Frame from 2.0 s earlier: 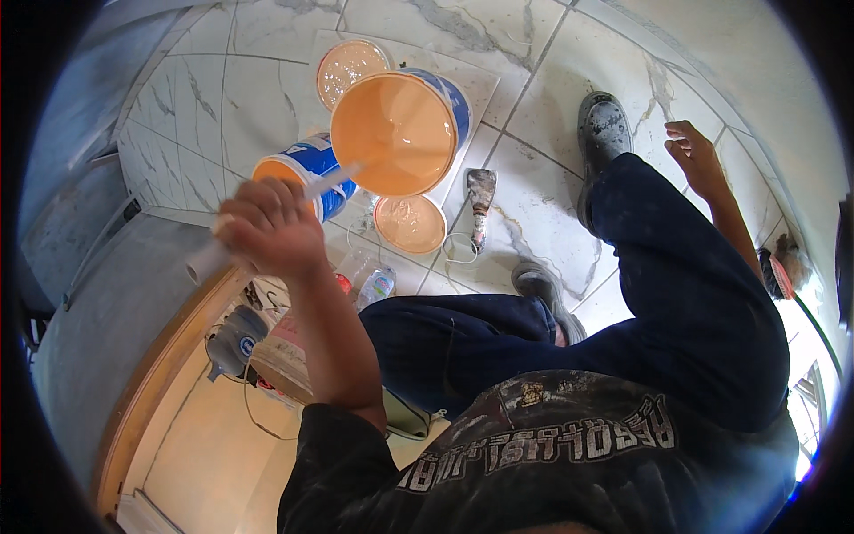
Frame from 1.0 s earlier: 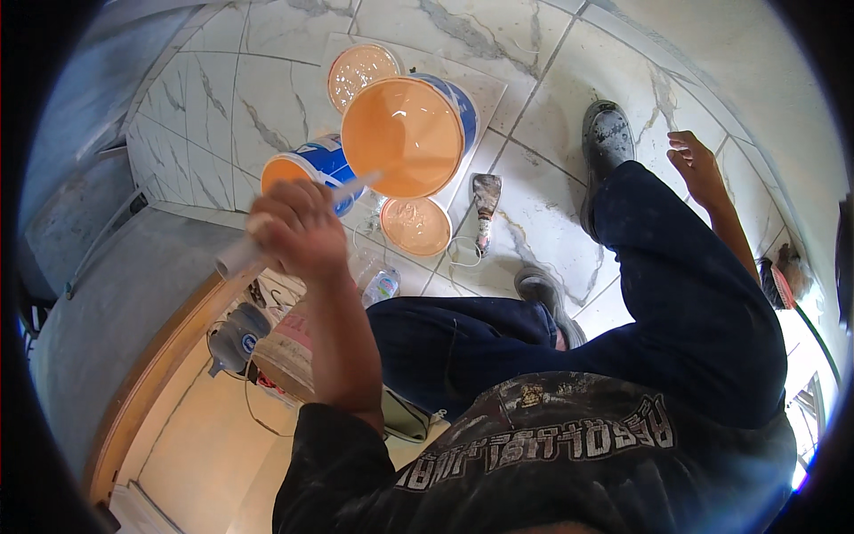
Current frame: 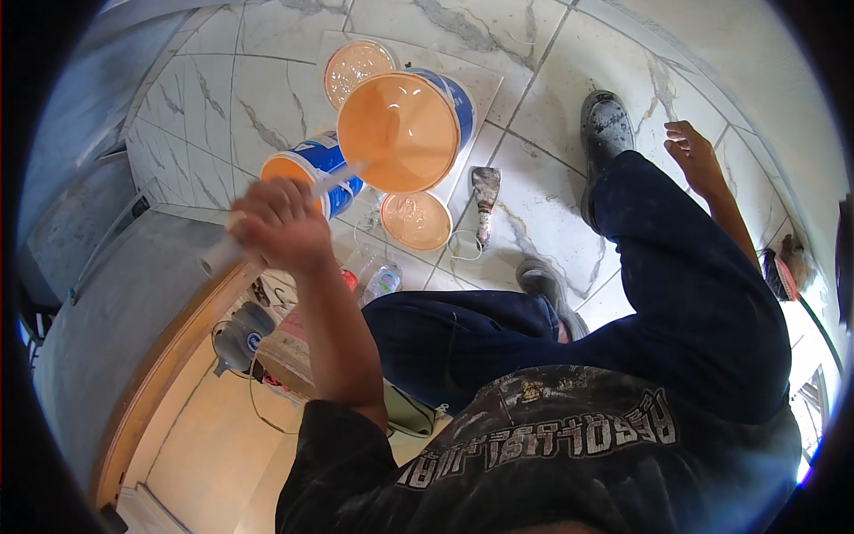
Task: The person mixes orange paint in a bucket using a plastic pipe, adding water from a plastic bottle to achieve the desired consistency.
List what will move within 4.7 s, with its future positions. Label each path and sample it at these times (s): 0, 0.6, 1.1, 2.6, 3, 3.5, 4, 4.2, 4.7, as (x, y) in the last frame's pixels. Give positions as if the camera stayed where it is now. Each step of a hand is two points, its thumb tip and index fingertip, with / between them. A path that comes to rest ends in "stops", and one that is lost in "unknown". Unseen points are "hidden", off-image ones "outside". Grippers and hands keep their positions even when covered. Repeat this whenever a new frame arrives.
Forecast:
white plastic pipe: (328, 182) (366, 195) (371, 182) (370, 169) (356, 203) (348, 192) (356, 193) (334, 127) (342, 138)
left hand: (230, 202)/(265, 213) (259, 223)/(301, 226) (255, 211)/(297, 222) (250, 219)/(298, 221) (253, 239)/(296, 240) (252, 224)/(291, 226) (258, 218)/(300, 229) (219, 172)/(271, 180) (224, 180)/(283, 177)

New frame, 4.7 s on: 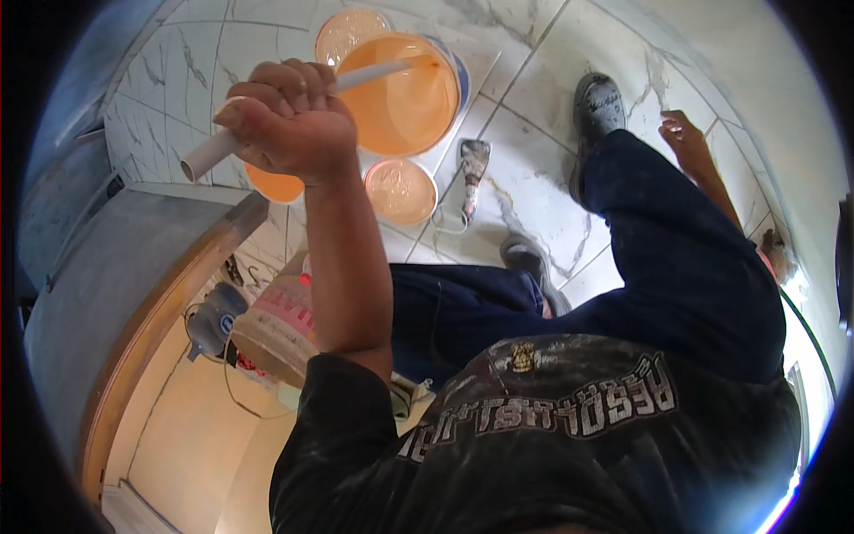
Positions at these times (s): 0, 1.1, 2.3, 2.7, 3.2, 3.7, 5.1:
white plastic pipe: (344, 81) (282, 88) (345, 140) (315, 118) (304, 110) (297, 126) (298, 88)
left hand: (211, 120)/(275, 122) (218, 89)/(249, 106) (263, 167)/(298, 177) (226, 156)/(265, 168) (213, 135)/(248, 157) (199, 149)/(238, 170) (206, 119)/(246, 132)

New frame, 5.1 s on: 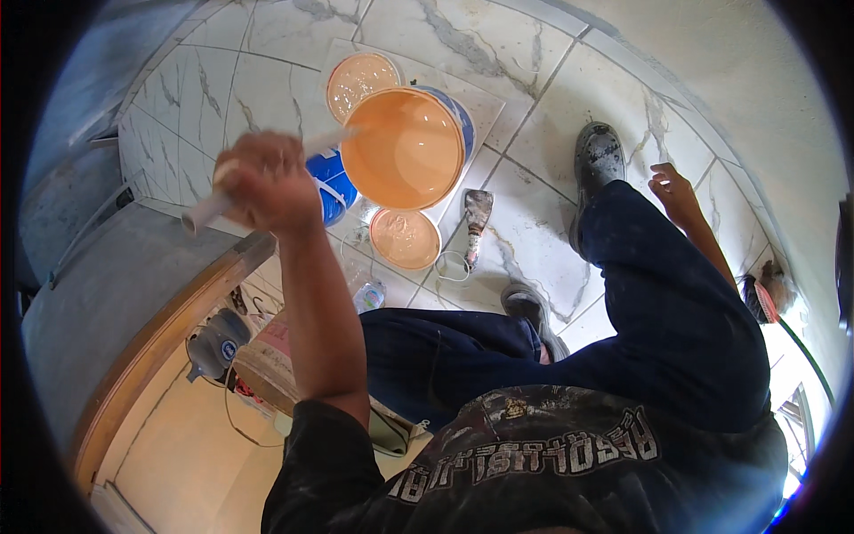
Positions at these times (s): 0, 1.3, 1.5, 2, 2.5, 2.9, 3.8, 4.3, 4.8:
white plastic pipe: (315, 146) (376, 194) (320, 137) (329, 128) (336, 132) (370, 138) (375, 173) (394, 184) (387, 189)
left hand: (228, 170)/(265, 182) (257, 219)/(301, 227) (209, 169)/(261, 181) (214, 159)/(269, 166) (248, 155)/(288, 171) (254, 188)/(305, 187) (253, 206)/(299, 205) (293, 214)/(328, 211) (285, 213)/(318, 209)

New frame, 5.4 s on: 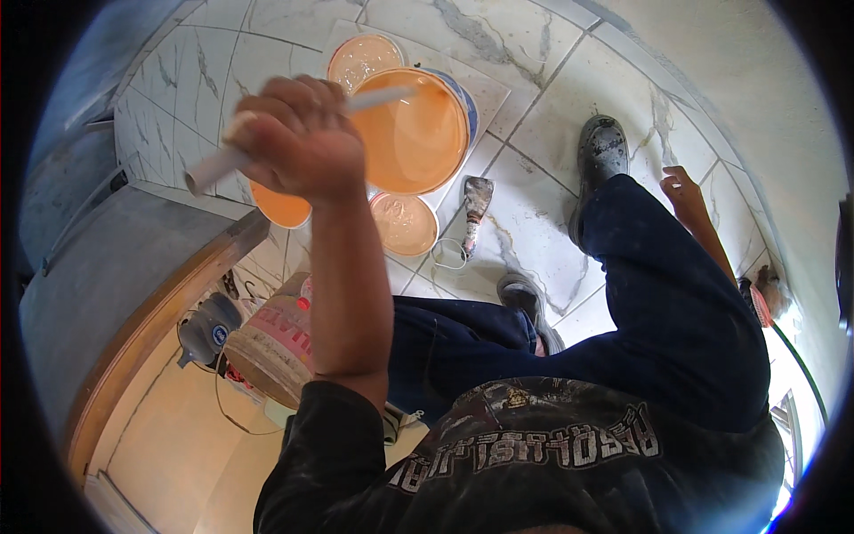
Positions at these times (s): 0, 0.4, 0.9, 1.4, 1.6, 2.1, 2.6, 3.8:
white plastic pipe: (355, 103) (401, 148) (394, 146) (387, 149) (324, 117) (339, 106) (349, 101) (342, 160)
left hand: (237, 128)/(288, 133) (283, 169)/(322, 180) (278, 182)/(322, 186) (274, 175)/(313, 182) (230, 149)/(273, 162) (243, 132)/(283, 135) (260, 130)/(302, 130) (265, 168)/(293, 181)

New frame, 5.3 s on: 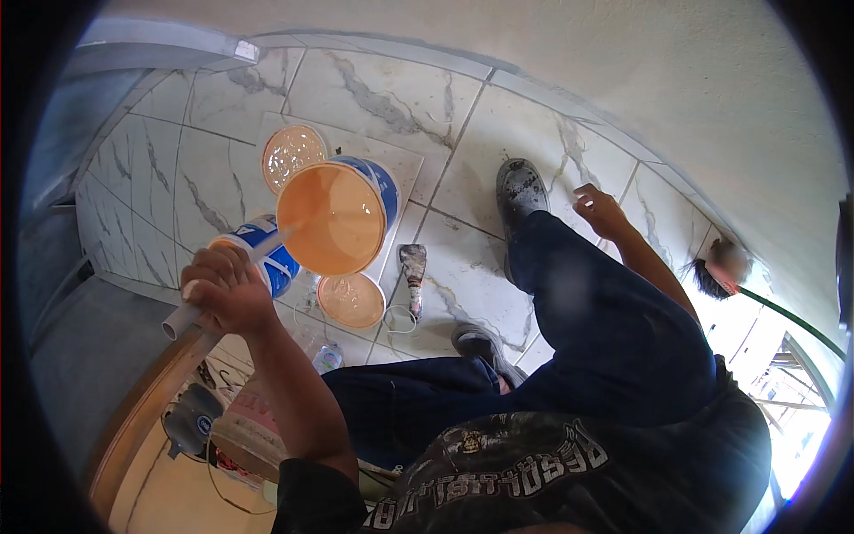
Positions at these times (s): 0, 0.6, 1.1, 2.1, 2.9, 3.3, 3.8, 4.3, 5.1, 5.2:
white plastic pipe: (266, 246) (275, 273) (262, 269) (272, 254) (269, 200) (288, 242) (287, 229) (289, 241) (267, 277) (281, 282)
left hand: (187, 284)/(219, 286) (215, 294)/(245, 294) (184, 298)/(217, 297) (202, 286)/(229, 289) (194, 245)/(228, 238) (193, 296)/(231, 285) (204, 288)/(241, 273) (208, 284)/(243, 280) (175, 307)/(212, 302) (193, 314)/(232, 309)

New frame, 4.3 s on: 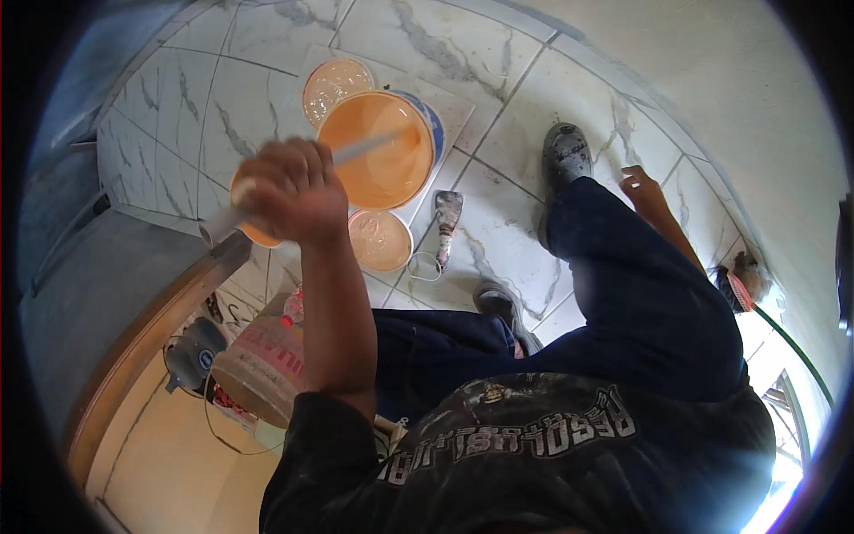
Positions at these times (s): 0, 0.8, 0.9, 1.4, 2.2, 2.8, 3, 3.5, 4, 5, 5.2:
white plastic pipe: (342, 155) (308, 195) (323, 200) (315, 205) (229, 239) (214, 242) (215, 239) (222, 238) (228, 241) (262, 199) (284, 144)
left hand: (246, 187)/(282, 193) (202, 215)/(242, 217) (221, 223)/(263, 224) (218, 230)/(259, 231) unknown

